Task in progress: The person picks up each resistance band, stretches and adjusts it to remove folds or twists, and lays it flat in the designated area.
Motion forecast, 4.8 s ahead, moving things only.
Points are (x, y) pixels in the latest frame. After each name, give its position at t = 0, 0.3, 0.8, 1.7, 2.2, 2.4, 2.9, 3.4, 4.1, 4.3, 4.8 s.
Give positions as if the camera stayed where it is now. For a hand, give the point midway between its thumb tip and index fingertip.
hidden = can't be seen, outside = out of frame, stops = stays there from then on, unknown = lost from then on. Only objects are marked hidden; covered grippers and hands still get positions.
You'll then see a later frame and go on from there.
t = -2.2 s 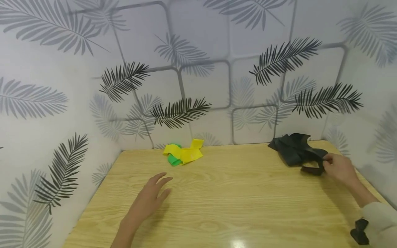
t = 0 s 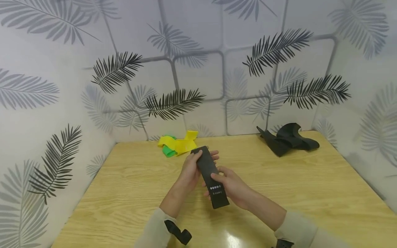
black resistance band: (209, 172) (198, 179) (186, 185) (189, 192) (186, 193) stops
left hand: (207, 147) (200, 147) (189, 146) (191, 153) (189, 156) (190, 157) (190, 157) (190, 156) (189, 156) (188, 158) (195, 161)
right hand: (210, 170) (198, 185) (188, 215) (195, 229) (192, 230) (192, 230) (193, 232) (204, 214) (257, 153) (264, 147) (268, 145)

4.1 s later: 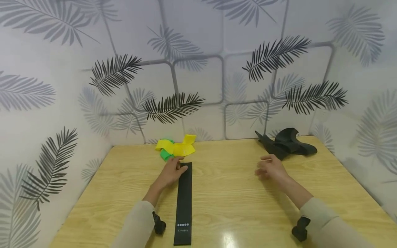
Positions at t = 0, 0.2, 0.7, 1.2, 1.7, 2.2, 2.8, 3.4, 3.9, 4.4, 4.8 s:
black resistance band: (270, 145) (270, 145) (271, 145) (271, 156) (265, 152) (246, 156) (240, 155) (232, 151) (223, 160) (216, 167) (208, 170)
left hand: (188, 160) (186, 162) (194, 165) (202, 169) (223, 171) (235, 164) (228, 162) (227, 134) (216, 122) (209, 127) (203, 133)
right hand: (256, 157) (263, 151) (267, 149) (268, 142) (264, 136) (247, 139) (239, 145) (227, 151) (220, 156) (214, 178) (207, 202)

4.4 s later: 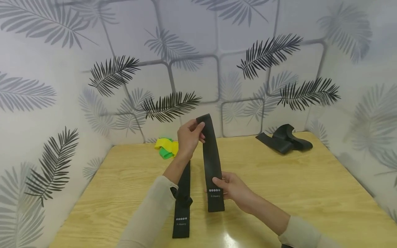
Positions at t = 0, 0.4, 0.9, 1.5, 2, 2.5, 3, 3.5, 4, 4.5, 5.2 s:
black resistance band: (212, 163) (205, 166) (203, 179) (201, 193) (200, 194) (200, 194) (200, 194) stops
black resistance band: (280, 145) (280, 145) (280, 145) (280, 145) (280, 145) (280, 145) (280, 145) (280, 145) (280, 145) (271, 144) (265, 142)
left hand: (205, 125) (200, 130) (198, 142) (198, 156) (198, 157) (199, 156) (200, 158) (201, 160) (211, 168) (215, 170) (218, 173)
right hand: (210, 174) (204, 196) (203, 210) (205, 223) (204, 226) (205, 227) (206, 227) (221, 213) (261, 154) (279, 145) (269, 137)

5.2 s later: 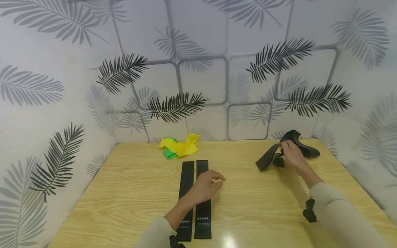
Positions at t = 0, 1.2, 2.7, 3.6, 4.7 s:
black resistance band: (277, 147) (248, 148) (229, 172) (222, 179) (223, 196)
left hand: (223, 176) (226, 167) (219, 140) (213, 143) (216, 158)
right hand: (276, 141) (240, 145) (225, 166) (220, 198) (226, 230)

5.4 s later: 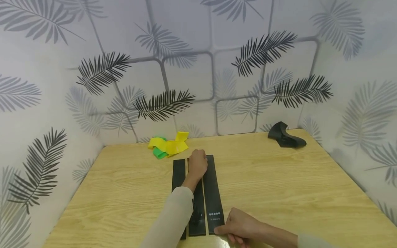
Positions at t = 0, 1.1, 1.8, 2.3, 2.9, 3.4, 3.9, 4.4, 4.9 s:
black resistance band: (286, 137) (282, 138) (284, 130) (276, 128) (256, 135) (251, 170) (244, 161) (252, 151) (250, 150)
left hand: (207, 156) (205, 171) (206, 174) (227, 173) (246, 161) (237, 151) (237, 153) (242, 162) (244, 169)
right hand: (224, 229) (286, 137) (287, 130) (272, 115) (251, 119) (255, 143) (240, 151) (246, 141) (247, 136)

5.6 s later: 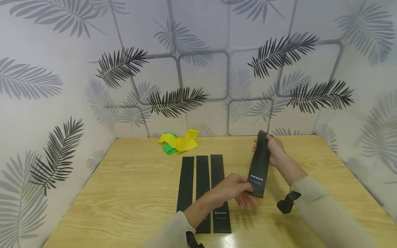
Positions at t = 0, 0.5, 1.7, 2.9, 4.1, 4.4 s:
black resistance band: (261, 162) (257, 169) (239, 189) (239, 191) stops
yellow resistance band: (181, 143) (181, 143) (181, 143) (181, 143) (187, 141) (186, 136)
left hand: (252, 186) (250, 200) (238, 218) (239, 208) (187, 139) (182, 129)
right hand: (260, 134) (255, 135) (234, 155) (236, 155) (241, 151) (238, 146)

